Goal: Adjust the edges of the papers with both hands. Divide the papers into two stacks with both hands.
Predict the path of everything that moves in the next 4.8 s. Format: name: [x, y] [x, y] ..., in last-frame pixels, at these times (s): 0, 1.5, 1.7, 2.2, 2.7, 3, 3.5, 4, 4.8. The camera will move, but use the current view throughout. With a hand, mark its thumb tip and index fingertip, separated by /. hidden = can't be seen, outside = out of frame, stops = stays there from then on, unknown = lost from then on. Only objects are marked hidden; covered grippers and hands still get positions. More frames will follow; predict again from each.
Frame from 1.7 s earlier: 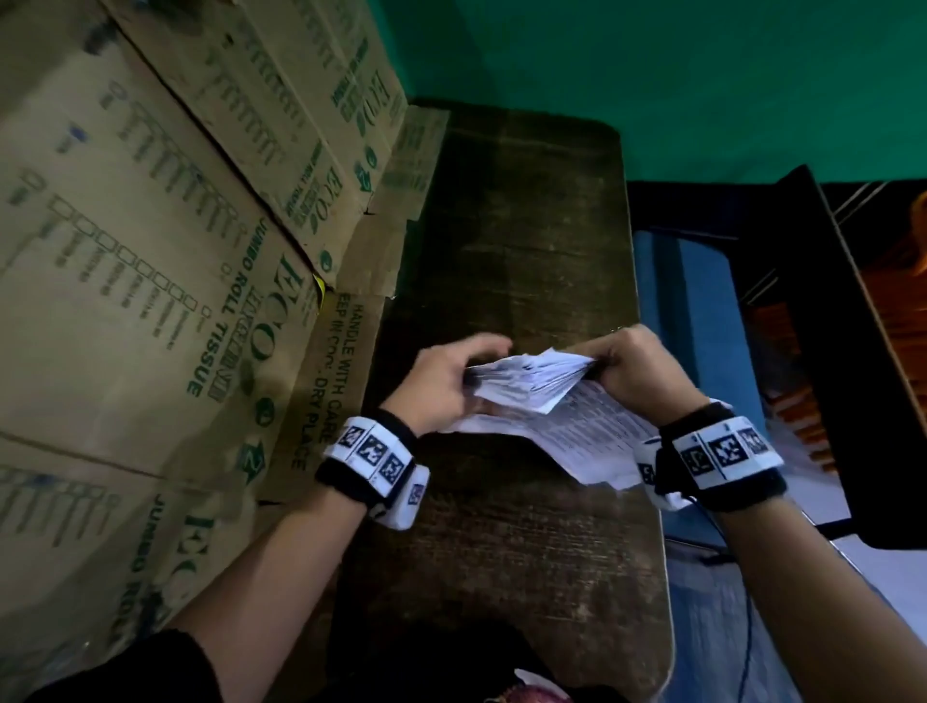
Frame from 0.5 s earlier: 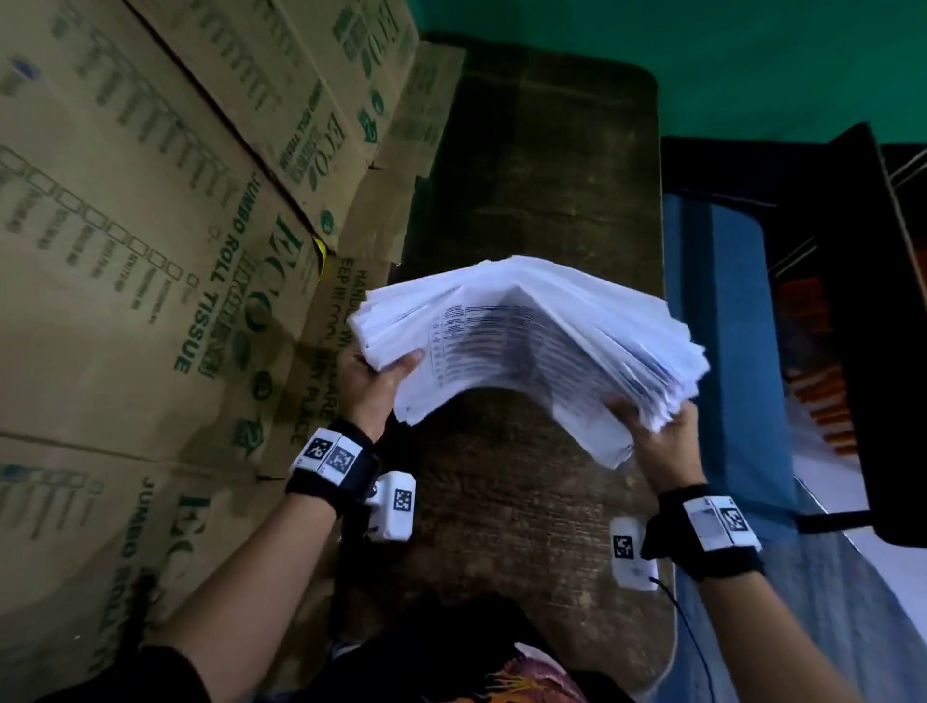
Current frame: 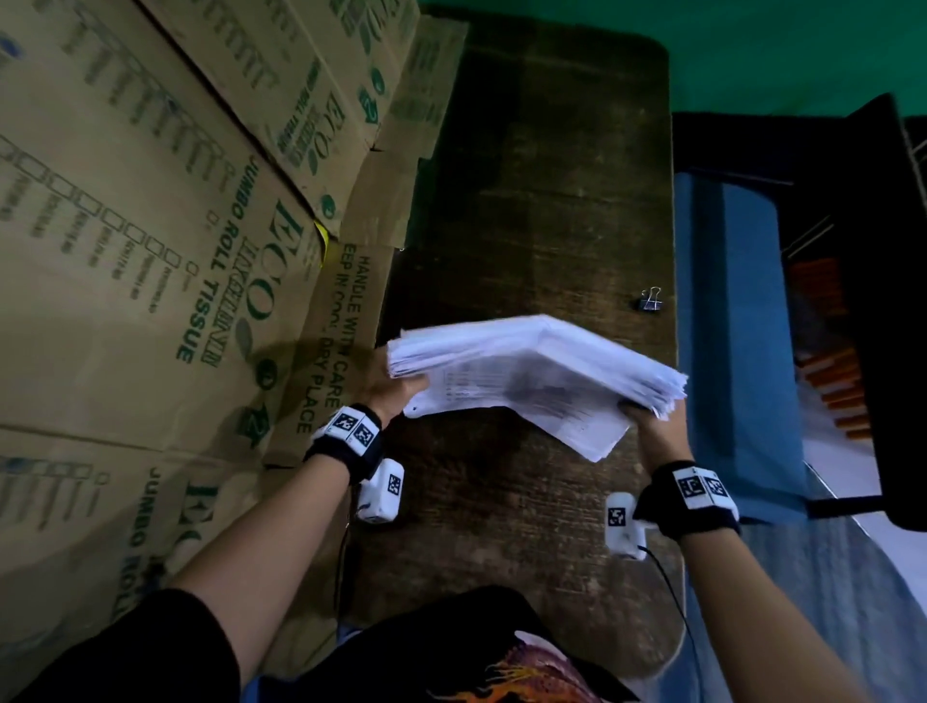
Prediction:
stack of printed papers: [533, 373] [543, 347] [562, 325] [540, 337] [535, 328] [540, 315] [535, 356] [533, 357] [544, 353]
left hand: [421, 375]/[426, 348] [481, 330]/[484, 312] [459, 303]/[470, 292] [452, 335]/[447, 305] [455, 330]/[450, 297] [458, 311]/[450, 276] [465, 350]/[462, 319] [453, 327]/[421, 286] [471, 338]/[445, 296]
right hand: [621, 404]/[625, 372] [649, 341]/[664, 336] [655, 309]/[681, 280] [620, 369]/[622, 310] [598, 361]/[606, 312] [585, 325]/[597, 314] [553, 415]/[557, 406] [617, 364]/[615, 347] [600, 325]/[620, 306]

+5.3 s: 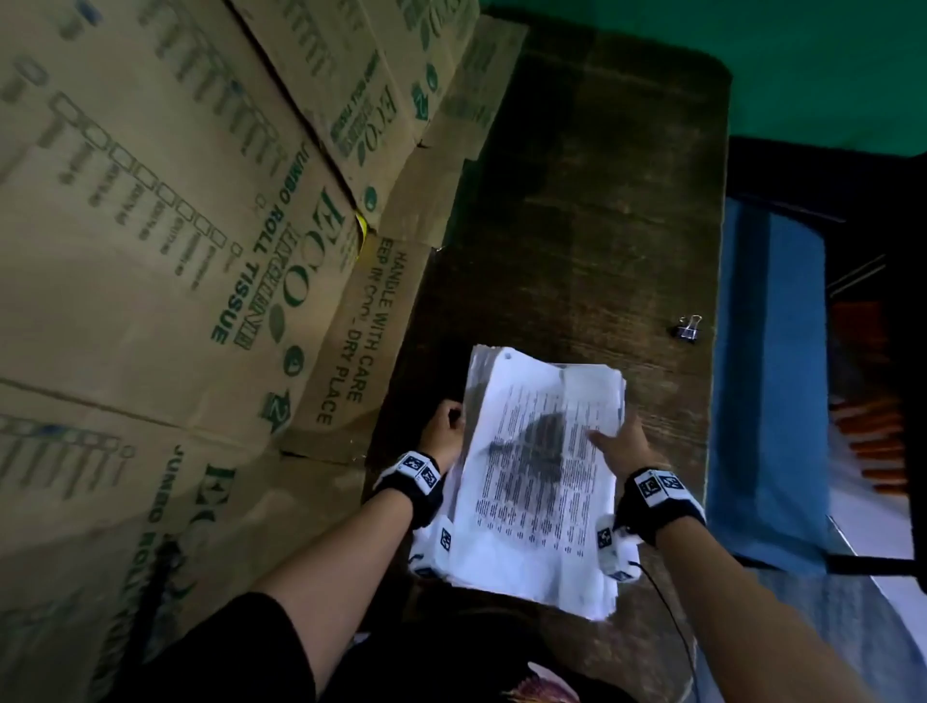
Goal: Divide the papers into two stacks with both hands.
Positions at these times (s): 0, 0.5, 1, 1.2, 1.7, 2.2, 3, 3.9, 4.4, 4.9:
stack of printed papers: [536, 475] [532, 481] [534, 482] [537, 482] [539, 482] [535, 481] [451, 363] [281, 319] [330, 332] [296, 361]
stack of printed papers: hidden hidden hidden hidden hidden hidden [551, 486] [450, 415] [502, 495] [512, 509]
left hand: [464, 418]/[464, 411] [465, 420]/[468, 416] [467, 425]/[466, 416] [471, 446]/[468, 419] [495, 445]/[498, 412] [495, 443]/[495, 412] [429, 382]/[409, 343] [248, 359]/[217, 308] [288, 376]/[231, 335] [261, 408]/[215, 377]
right hand: [587, 431]/[617, 414] [524, 423]/[481, 409] [511, 407]/[484, 406] [501, 403]/[485, 408] [549, 414]/[534, 429] [550, 405]/[526, 410] [515, 407]/[506, 415] [402, 376]/[383, 376] [459, 433]/[421, 432] [470, 429]/[438, 436]

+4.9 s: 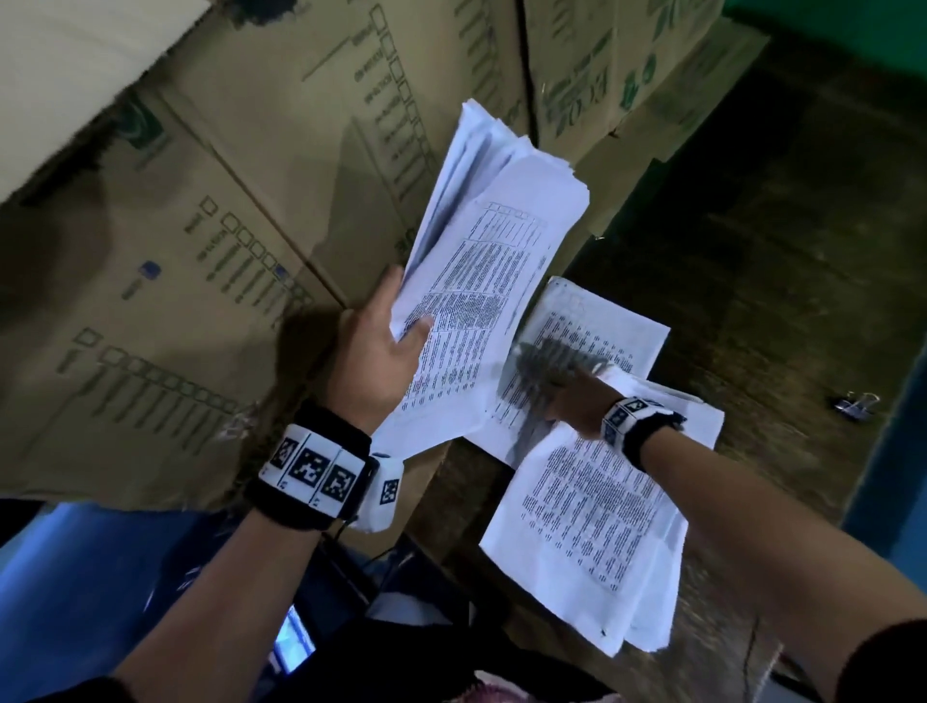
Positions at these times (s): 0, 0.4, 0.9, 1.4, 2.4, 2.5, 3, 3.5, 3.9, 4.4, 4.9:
stack of printed papers: [475, 283] [460, 269] [465, 250] [481, 267] [742, 369] [753, 379] [735, 403] [747, 401] [738, 402] [758, 384] [758, 395]
stack of printed papers: [597, 504] [600, 456] [574, 402] [580, 419] [630, 520] stops
left hand: [436, 311]/[405, 274] [419, 307]/[381, 265] [433, 289]/[402, 276] [444, 300]/[414, 284] [627, 377]/[610, 379] [635, 383]/[632, 382] [646, 369]/[660, 352] [689, 377]/[668, 336] [647, 365]/[676, 328] [668, 363]/[670, 309] [640, 378]/[663, 335]
right hand: [576, 416]/[541, 411] [571, 372]/[577, 375] [549, 391]/[514, 334] [557, 403]/[511, 342] [793, 414]/[830, 407] [799, 436]/[831, 427] [826, 477]/[879, 424] [809, 481]/[826, 447] [813, 459]/[842, 417] [833, 448]/[888, 422] [805, 430]/[829, 413]

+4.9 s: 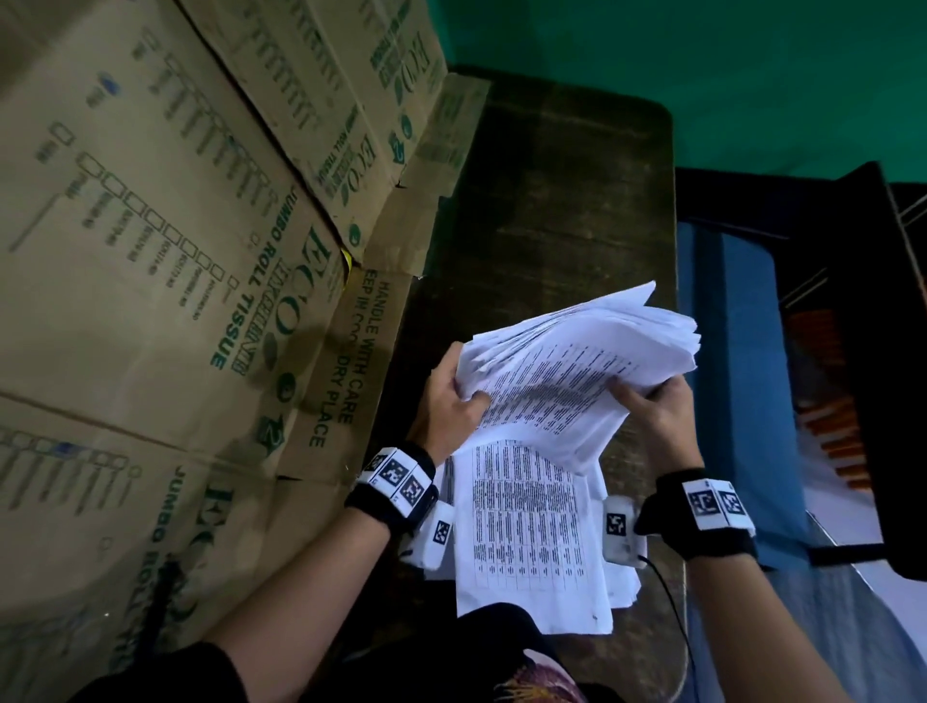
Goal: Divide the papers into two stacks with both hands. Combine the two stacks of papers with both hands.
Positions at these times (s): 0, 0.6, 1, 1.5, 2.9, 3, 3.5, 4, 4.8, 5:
stack of printed papers: [568, 371] [573, 375] [578, 377] [588, 376] [561, 378] [568, 367] [525, 499] [532, 476] [528, 458] [509, 468]
left hand: [482, 394]/[483, 352] [485, 389]/[478, 354] [500, 400]/[489, 361] [511, 379]/[496, 351] [475, 400]/[455, 357] [486, 402]/[462, 365] [468, 506]/[444, 476] [473, 496]/[451, 454] [471, 463]/[456, 440] [462, 469]/[424, 449]
right hand: [609, 383]/[619, 362] [615, 381]/[618, 369] [616, 387]/[622, 371] [622, 388]/[630, 375] [587, 413]/[601, 382] [581, 438]/[586, 413] [566, 518]/[587, 489] [573, 484]/[605, 464] [554, 470]/[575, 462] [545, 478]/[593, 447]

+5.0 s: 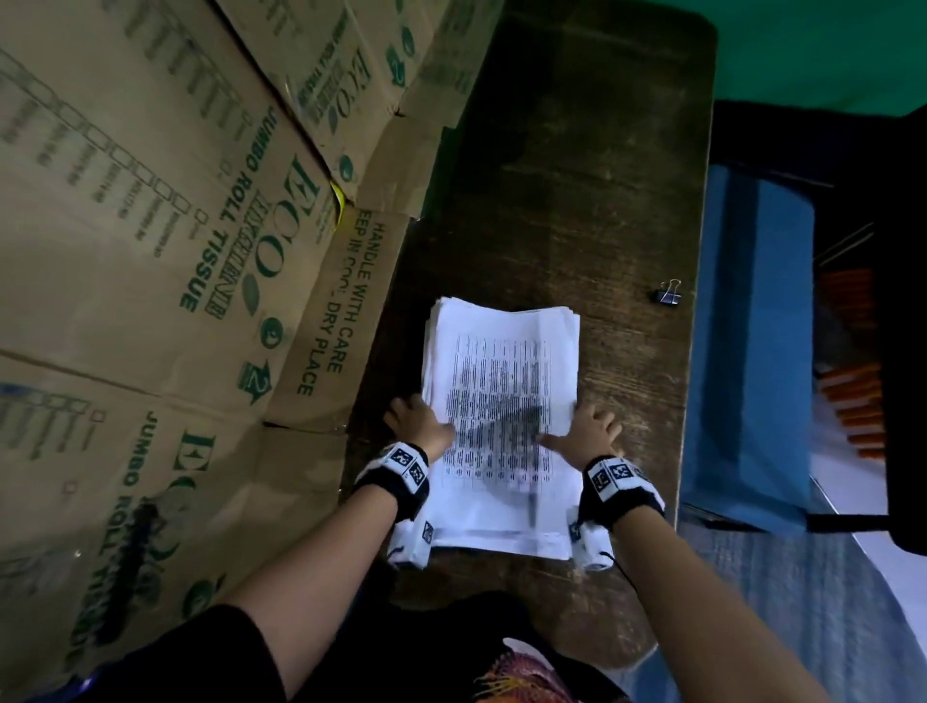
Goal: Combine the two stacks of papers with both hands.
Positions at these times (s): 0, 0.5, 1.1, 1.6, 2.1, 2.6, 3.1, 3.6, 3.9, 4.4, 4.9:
stack of printed papers: [501, 425] [499, 434] [561, 333] [554, 331] [545, 324] [531, 320] [504, 352] [539, 322] [518, 364] [543, 337] [555, 314]
left hand: [451, 423]/[414, 402] [462, 443]/[445, 415] [476, 343]/[466, 311] [486, 336]/[476, 282] [497, 326]/[485, 272] [483, 317]/[494, 232] [427, 302]/[408, 283] [425, 325]/[394, 313] [410, 354]/[405, 311] [425, 314]/[402, 258] [506, 274]/[514, 256]
right hand: [538, 435]/[591, 406] [524, 441]/[532, 430] [604, 369]/[624, 338] [598, 354]/[622, 310] [570, 364]/[587, 324] [566, 303]/[575, 286] [627, 376]/[644, 349] [606, 378]/[617, 359] [619, 397]/[630, 362] [616, 302]/[631, 281] [649, 309]/[649, 259]

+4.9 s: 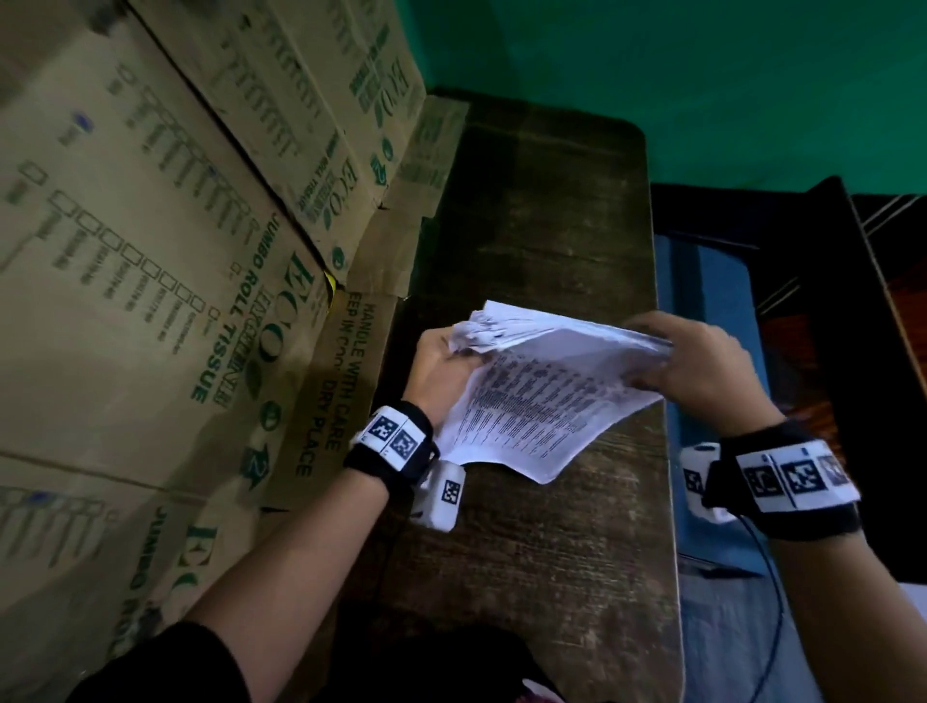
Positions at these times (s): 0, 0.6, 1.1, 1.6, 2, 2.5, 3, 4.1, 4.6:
stack of printed papers: [547, 384] [553, 388] [553, 377] [550, 355] [542, 380] [533, 380] [529, 369] [544, 389] [526, 461]
left hand: [502, 352]/[508, 337] [477, 376]/[472, 347] [462, 375]/[467, 342] [479, 349]/[477, 330] [486, 365]/[456, 333] [470, 363]/[454, 338] [454, 444]/[445, 422] [475, 372]/[460, 364] [474, 413]/[465, 370]
right hand: [627, 374]/[622, 332] [619, 414]/[615, 378] [618, 405]/[615, 373] [594, 371]/[605, 361] [569, 439]/[569, 406] [548, 443]/[549, 429] [588, 356]/[596, 339] [610, 395]/[608, 365] [580, 414]/[586, 396]

